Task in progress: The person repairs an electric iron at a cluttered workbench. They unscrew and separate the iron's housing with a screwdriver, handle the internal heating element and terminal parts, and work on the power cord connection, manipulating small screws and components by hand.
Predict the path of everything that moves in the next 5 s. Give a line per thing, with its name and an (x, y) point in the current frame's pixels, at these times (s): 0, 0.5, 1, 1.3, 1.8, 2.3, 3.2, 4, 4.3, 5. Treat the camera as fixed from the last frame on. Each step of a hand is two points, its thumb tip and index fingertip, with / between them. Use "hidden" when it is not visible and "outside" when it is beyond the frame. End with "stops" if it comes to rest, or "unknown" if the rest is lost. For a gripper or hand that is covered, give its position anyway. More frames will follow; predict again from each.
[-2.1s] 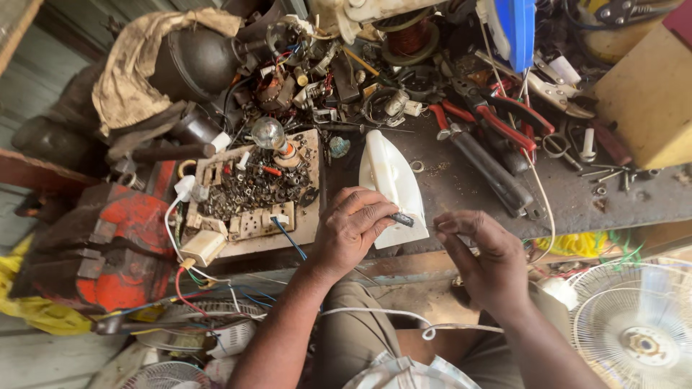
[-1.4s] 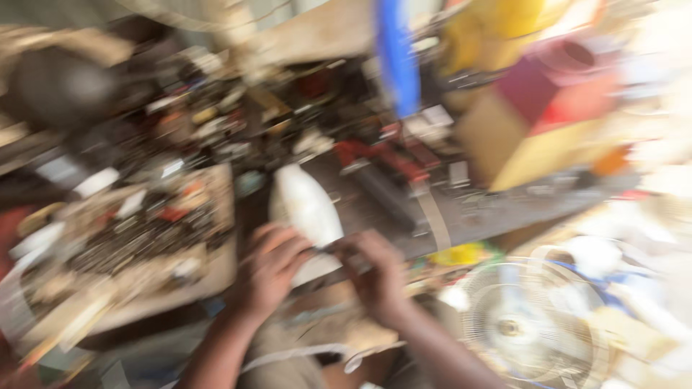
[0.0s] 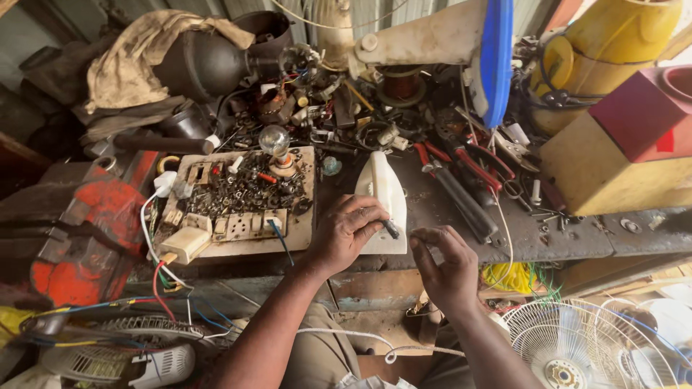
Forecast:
white electric iron: (382, 200) (376, 194) (370, 197) (360, 204) (370, 208) (381, 214) (374, 204) (386, 202) (397, 198) (401, 192)
piece of black insulating tape: (391, 229) (390, 225) (382, 230) (378, 234) (370, 239) (388, 244) (387, 238) (396, 226) (395, 225) (404, 229)
left hand: (382, 226)/(386, 215) (381, 224)/(387, 211) (361, 231)/(362, 220) (349, 235)/(352, 224) (361, 238)/(365, 227) (379, 240)/(382, 231) (381, 236)/(384, 226) (408, 237)/(381, 230) (396, 234)/(390, 232) (401, 235)/(398, 234)
right hand: (415, 240)/(416, 234) (400, 228)/(400, 220) (390, 243)/(384, 228) (362, 237)/(363, 229) (377, 249)/(376, 245) (386, 278)/(389, 271) (397, 243)/(400, 239) (438, 241)/(447, 223) (423, 245)/(424, 232) (413, 233)/(408, 229)

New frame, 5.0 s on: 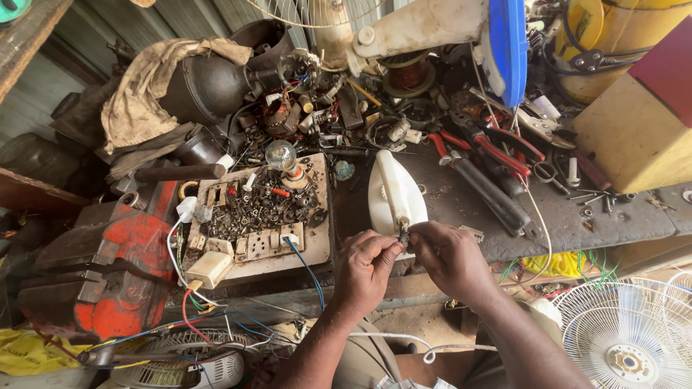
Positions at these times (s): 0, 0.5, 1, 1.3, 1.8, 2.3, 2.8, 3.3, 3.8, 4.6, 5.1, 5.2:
razor blade: (471, 232) (471, 232) (471, 232) (471, 232) (470, 233) (469, 231) (428, 231) (373, 232) (374, 233) (374, 233) (385, 232) (387, 231)
piece of black insulating tape: (403, 237) (404, 246) (407, 241) (402, 239) (401, 241) (391, 240) (390, 234) (377, 233) (381, 232) (384, 233) (396, 229) (397, 233)
left hand: (399, 244)/(397, 243) (393, 246)/(402, 248) (412, 256)/(398, 232) (402, 248)/(396, 236) (398, 251)/(396, 242) (387, 251)/(387, 242) (381, 241)/(388, 234) (376, 236)/(384, 231) (378, 230)/(387, 229) (379, 227)/(388, 230) (383, 227)/(391, 231) (385, 231)/(394, 234)
right hand: (414, 240)/(410, 235) (419, 245)/(407, 247) (417, 246)/(412, 246) (426, 251)/(423, 243) (472, 242)/(474, 231) (473, 239)/(472, 218) (424, 241)/(414, 232) (390, 231)/(380, 226) (403, 231)/(379, 224) (396, 235)/(382, 228) (411, 232)/(401, 225) (408, 231)/(401, 223)

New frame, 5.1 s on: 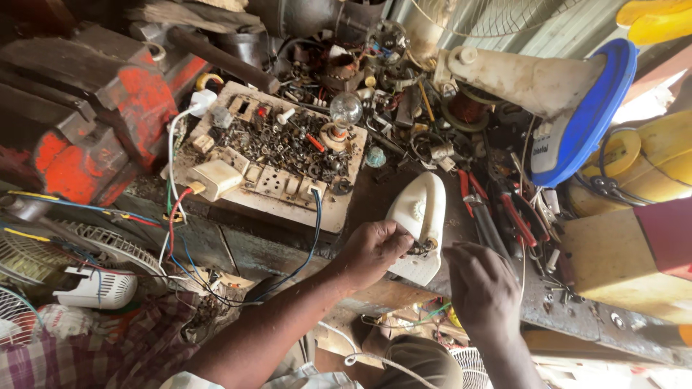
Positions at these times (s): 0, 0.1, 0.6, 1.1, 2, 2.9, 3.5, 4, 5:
white electric iron: (417, 223) (418, 222) (424, 221) (426, 237) (423, 254) (423, 254) (429, 247) (429, 245) (426, 211)
razor blade: (434, 249) (436, 250) (444, 274) (434, 296) hidden hidden (524, 296) stops
piece of black insulating tape: (418, 247) (419, 251) (425, 264) (432, 278) (349, 374) outside hidden hidden hidden
left hand: (410, 240)/(410, 246) (411, 245)/(413, 250) (439, 258)/(429, 250) (431, 265)/(429, 263) (346, 364)/(352, 362) outside/(416, 379) (443, 292)/(476, 257) (491, 275)/(473, 260) (493, 236)/(484, 225)
right hand: (449, 259)/(447, 251) (446, 257)/(447, 248) (448, 281)/(456, 276) (445, 310)/(458, 294) (427, 387)/(431, 375) (570, 346)/(572, 334) (469, 363)/(483, 343) (426, 362)/(432, 342) (459, 316)/(466, 303)

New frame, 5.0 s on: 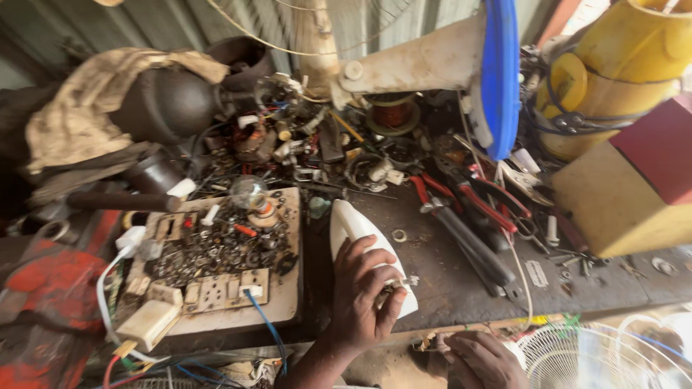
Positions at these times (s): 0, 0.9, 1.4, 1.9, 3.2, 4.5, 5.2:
white electric iron: (371, 255) (352, 280) (365, 291) (367, 285) (373, 266) (374, 305) (372, 295)
green-handled screwdriver: hidden hidden hidden hidden (542, 180) outside outside
left hand: (405, 288)/(396, 276) (384, 324)/(377, 306) (404, 354)/(395, 335) (412, 335)/(403, 319) (410, 297)/(406, 284) outside/(370, 340) outside/(363, 311)
right hand: (449, 357)/(450, 340) outside unknown

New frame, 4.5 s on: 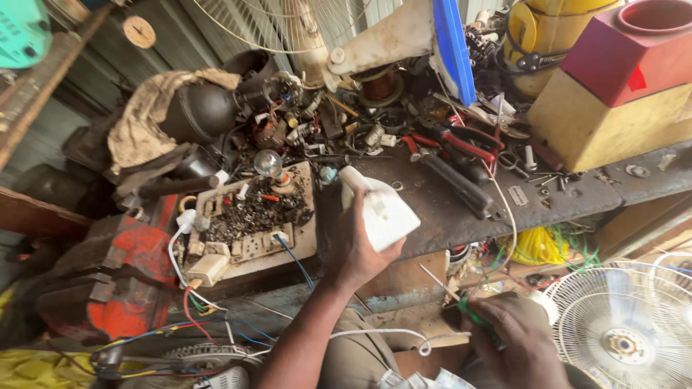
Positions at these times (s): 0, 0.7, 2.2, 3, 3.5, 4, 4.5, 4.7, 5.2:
white electric iron: (378, 211) (378, 197) (386, 198) (383, 199) (379, 193) (373, 195) (376, 198) (378, 197) (382, 199)
green-handled screwdriver: (462, 305) (411, 227) (452, 253) (452, 254) (457, 249) (443, 247) stops
left hand: (401, 237)/(358, 188) (400, 228)/(348, 163) (420, 230)/(397, 207) (417, 232)/(396, 209) (411, 224)/(391, 201) (407, 225)/(385, 202) (408, 227)/(385, 205) stops
right hand: (468, 326)/(472, 301) (417, 255)/(415, 230) (451, 259)/(456, 253) (455, 262)/(460, 246) (464, 251)/(466, 253) (443, 254)/(453, 238) (447, 255)/(469, 237) (444, 259)/(466, 240) (453, 259)/(456, 246)

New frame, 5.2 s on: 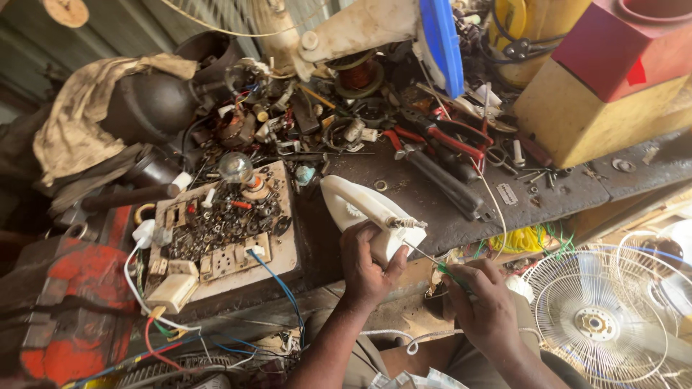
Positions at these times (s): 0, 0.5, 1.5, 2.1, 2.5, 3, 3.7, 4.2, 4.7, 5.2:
white electric iron: (371, 217) (377, 226) (427, 232) (401, 180) (379, 185) (358, 201) (360, 197) (356, 199) (360, 199) (364, 201)
green-handled screwdriver: (442, 267) (459, 269) (492, 275) (473, 237) (467, 238) (444, 258) (445, 254) (447, 253) (449, 255) (445, 260)
left hand: (404, 248)/(379, 226) (413, 257)/(389, 233) (457, 251)/(429, 228) (434, 211)/(409, 189) (421, 217)/(396, 196) (397, 237)/(372, 215) (400, 235)/(375, 211) (397, 236)/(372, 210) (400, 235)/(375, 208) (403, 237)/(378, 211)
right hand: (449, 281)/(452, 268) (474, 271)/(479, 257) (497, 281)/(508, 265) (491, 243)/(498, 229) (475, 245)/(487, 233) (451, 267)/(457, 255) (448, 263)/(453, 251) (457, 262)/(467, 246) (464, 260)/(472, 240) (449, 275)/(471, 249)

